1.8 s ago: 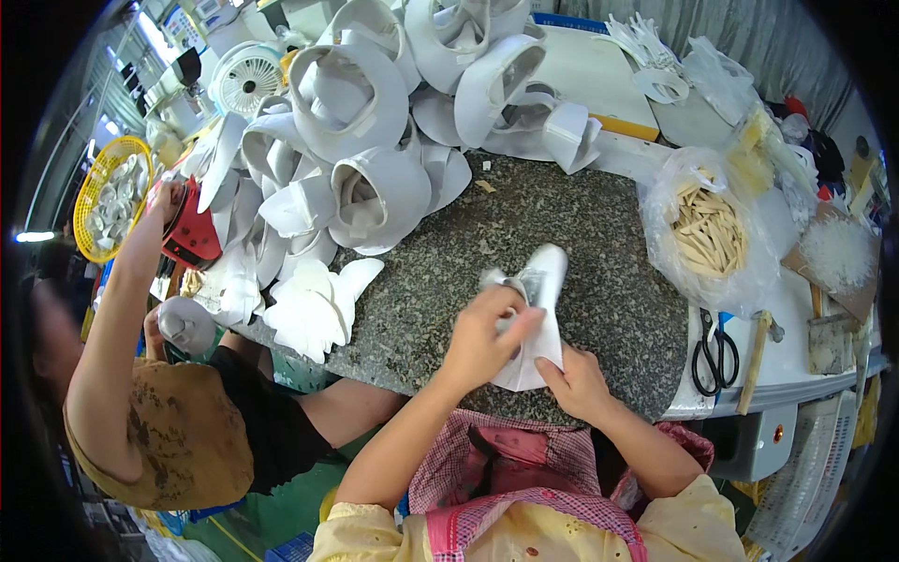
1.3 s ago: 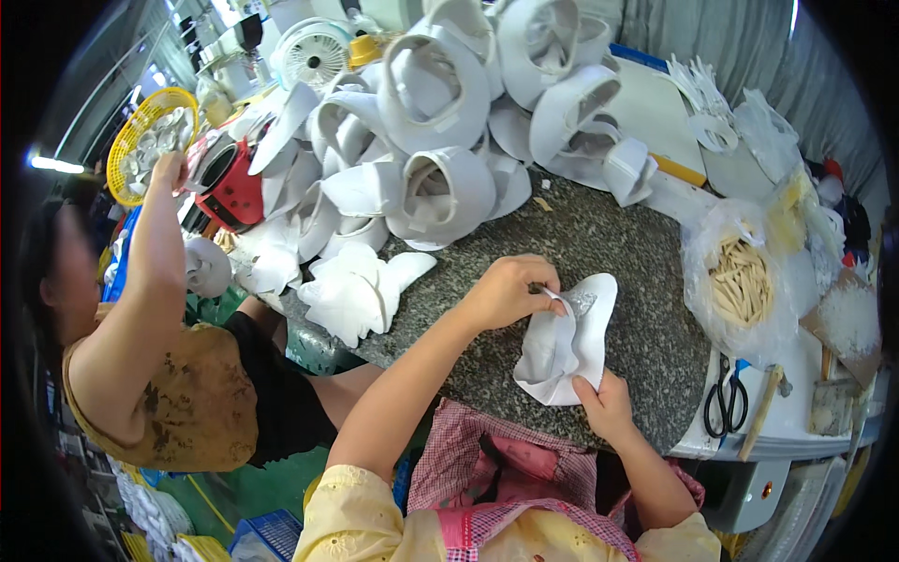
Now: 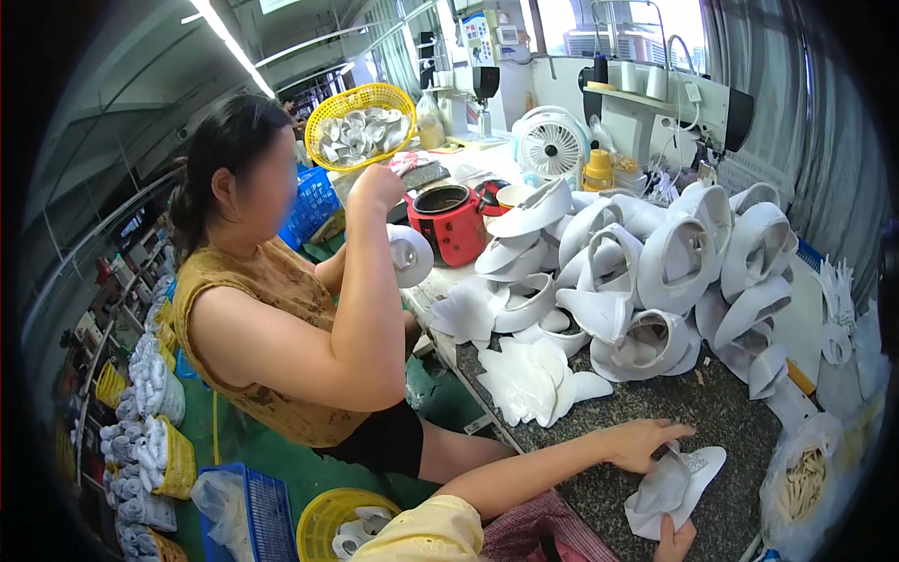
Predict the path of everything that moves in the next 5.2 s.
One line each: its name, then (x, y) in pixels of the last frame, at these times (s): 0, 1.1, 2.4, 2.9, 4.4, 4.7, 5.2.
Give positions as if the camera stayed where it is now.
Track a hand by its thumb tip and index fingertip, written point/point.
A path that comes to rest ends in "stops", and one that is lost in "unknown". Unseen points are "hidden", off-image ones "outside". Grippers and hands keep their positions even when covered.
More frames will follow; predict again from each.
flat white stiffener piece: (464, 309) (475, 306) (475, 249) (418, 193) (424, 199) (534, 286) (577, 416)
left hand: (653, 457)/(683, 437) (464, 315)/(462, 307) (467, 266)/(458, 255) (447, 192)/(443, 194) (407, 206)/(416, 198) (496, 296)/(514, 284) (530, 428)/(550, 411)
right hand: (665, 517)/(665, 515) (656, 510)/(666, 497) (509, 367)/(511, 359) (568, 485)/(569, 481) (569, 471)/(566, 467) (556, 430)/(596, 382) (572, 493)/(624, 438)

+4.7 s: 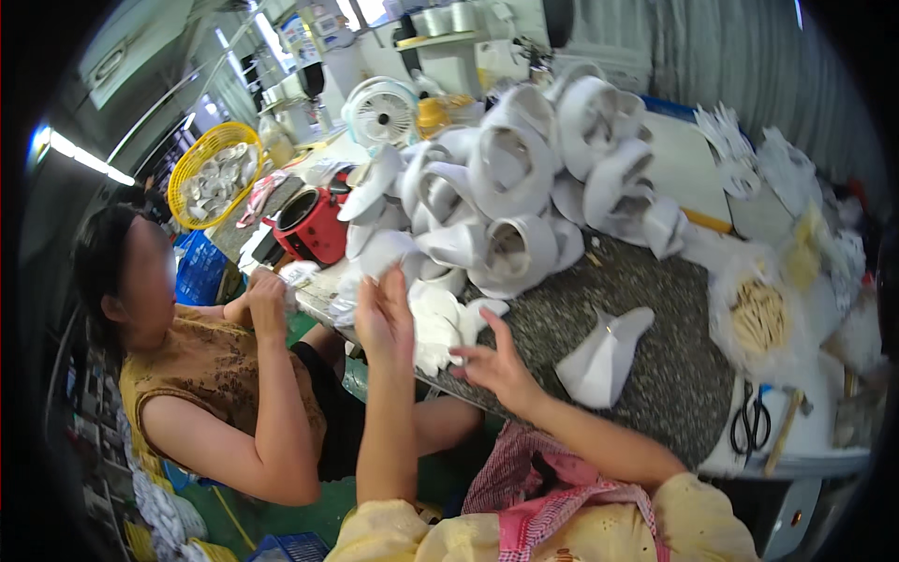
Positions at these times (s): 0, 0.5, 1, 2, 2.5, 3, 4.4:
white shoe upper with glitter bow: (604, 360) (604, 360) (604, 360) (559, 371) (556, 393) (558, 385) (596, 358)
flat white stiffener piece: (386, 256) (459, 348) (578, 368) (573, 420) hidden hidden hidden
left hand: (362, 279)/(373, 262) (431, 379)/(443, 357) (523, 405)/(526, 403) (544, 391)/(548, 393) (522, 399)/(537, 370) (536, 380)/(536, 392) (537, 389)/(559, 379)
right hand: (467, 370)/(485, 312) (506, 418)/(524, 351) (586, 387)/(589, 369) (587, 425)/(591, 410) (584, 405)/(587, 393) (578, 405)/(586, 393) (605, 380)/(607, 368)

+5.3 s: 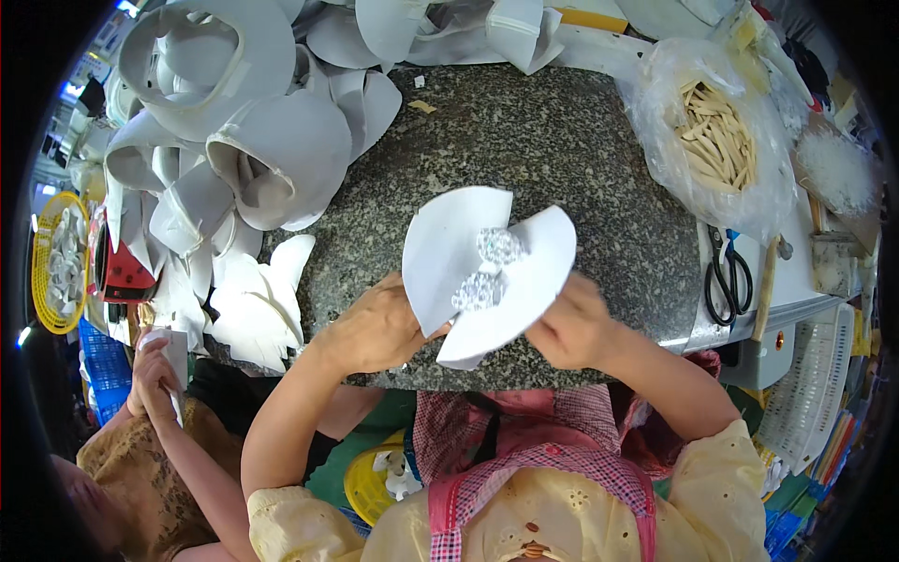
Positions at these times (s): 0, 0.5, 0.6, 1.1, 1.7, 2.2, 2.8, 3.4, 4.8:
white shoe upper with glitter bow: (486, 274) (519, 308) (502, 324) (412, 287) (413, 315) (405, 319) (425, 314) (420, 307) (441, 291)
left hand: (440, 328)/(451, 298) (469, 477)/(478, 469) (526, 451)/(527, 443) (427, 369)/(430, 353) (437, 378)/(425, 350) (423, 382)/(420, 350) (443, 380)/(438, 338) (449, 385)/(439, 366) (469, 369)/(464, 351)
right hand: (521, 310)/(510, 291) (477, 319)/(452, 297) (460, 329)/(434, 304) (457, 326)/(455, 310) (458, 348)/(449, 333) (464, 354)/(464, 348) (494, 336)/(459, 324) (491, 368)/(438, 364) (508, 329)/(473, 294)

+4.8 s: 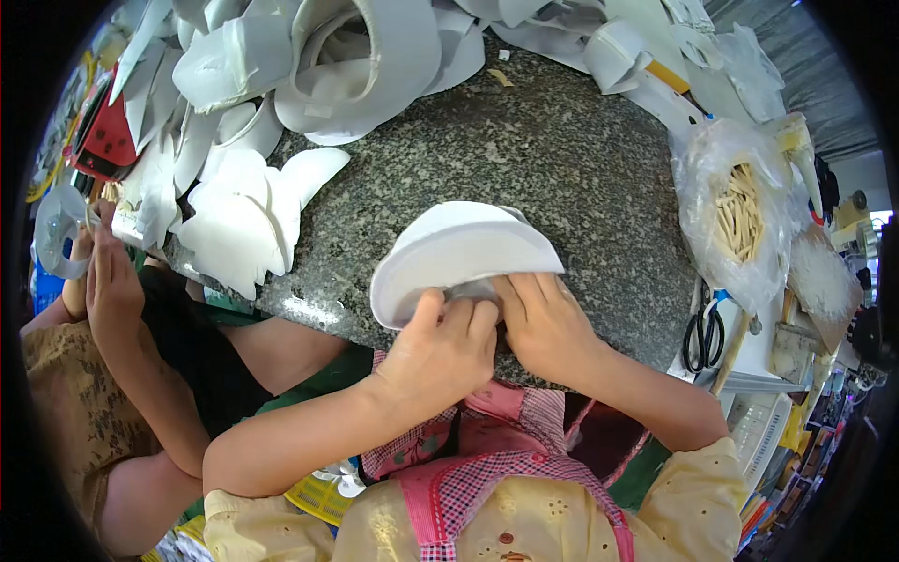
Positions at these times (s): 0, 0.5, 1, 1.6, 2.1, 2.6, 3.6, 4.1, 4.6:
white shoe upper with glitter bow: (461, 260) (421, 256) (540, 255) (575, 245) (547, 204) (465, 238) (474, 282) (472, 270) (477, 262)
small white curved strip: hidden hidden (755, 165) (755, 165) (755, 165) (733, 162) hidden hidden hidden
left hand: (468, 347)/(467, 327) (421, 332)/(425, 315) (557, 312)/(540, 251) (528, 349)/(544, 278) (525, 255)/(517, 238) (445, 299)/(446, 293) (436, 318)/(458, 275) (441, 317)/(465, 273) (438, 309)/(459, 275)
right hand: (512, 317)/(494, 272) (495, 312)/(494, 302) (588, 291)/(571, 272) (600, 284)/(580, 269) (711, 242)/(707, 236) (716, 182)/(716, 173) (525, 283)/(516, 273) stops

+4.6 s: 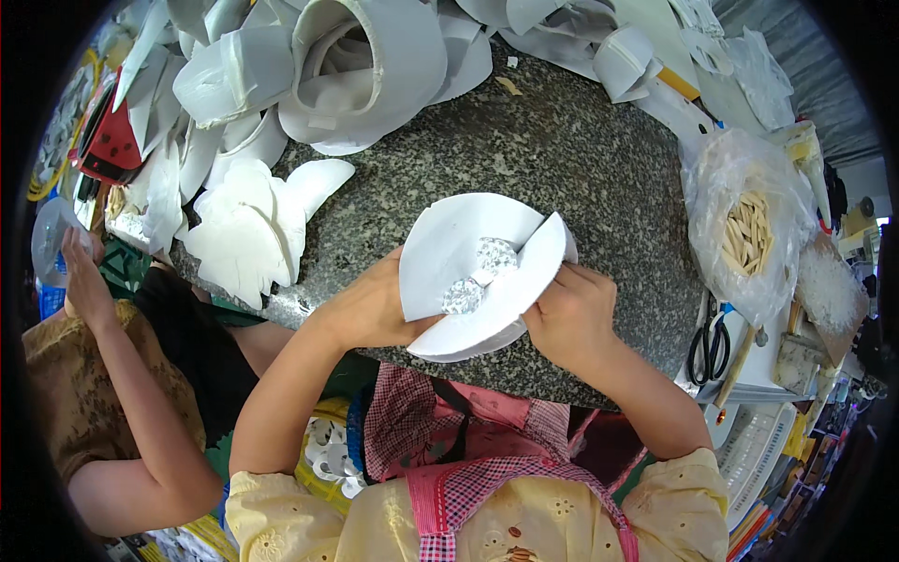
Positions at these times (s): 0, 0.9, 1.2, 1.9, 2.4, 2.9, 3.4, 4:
white shoe upper with glitter bow: (482, 275) (528, 260) (521, 254) (519, 230) (520, 232) (518, 220) (607, 346) (647, 337)
left hand: (442, 322)/(464, 288) (462, 319)/(481, 272) (467, 330)/(484, 288) (475, 301)/(484, 284) (477, 305)/(488, 288) (485, 306)/(504, 275) (619, 317)/(588, 291) (599, 388)/(591, 360)
right hand: (525, 293)/(522, 281) (524, 283)/(524, 255) (514, 277)/(511, 257) (520, 273)/(523, 257) (523, 275)/(530, 263) (524, 305)/(528, 269) (651, 374)/(609, 293) (638, 373)/(650, 306)

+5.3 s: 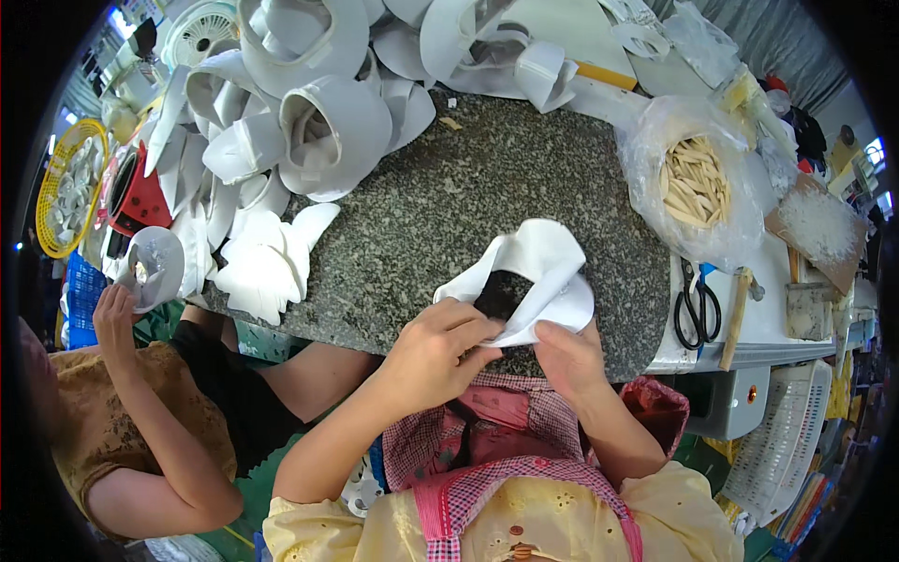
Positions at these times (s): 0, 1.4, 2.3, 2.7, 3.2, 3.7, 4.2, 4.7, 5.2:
white shoe upper with glitter bow: (523, 284) (514, 302) (514, 293) (502, 291) (520, 301) (499, 302) (498, 307) (486, 276) (493, 323)
left hand: (498, 358)/(499, 329) (512, 344)/(507, 325) (488, 355)/(509, 333) (517, 347)/(509, 318) (503, 370)/(505, 349) (505, 367)/(492, 354) (498, 282)/(495, 296) (513, 321)/(497, 290) (501, 359)/(502, 351)
right hand: (542, 322)/(544, 279) (573, 312)/(552, 278) (562, 307)/(554, 290) (574, 315)/(542, 299) (538, 316)/(539, 294) (538, 300)/(529, 285) (536, 299)/(524, 285) (568, 289)/(527, 257) (522, 352)/(540, 323)

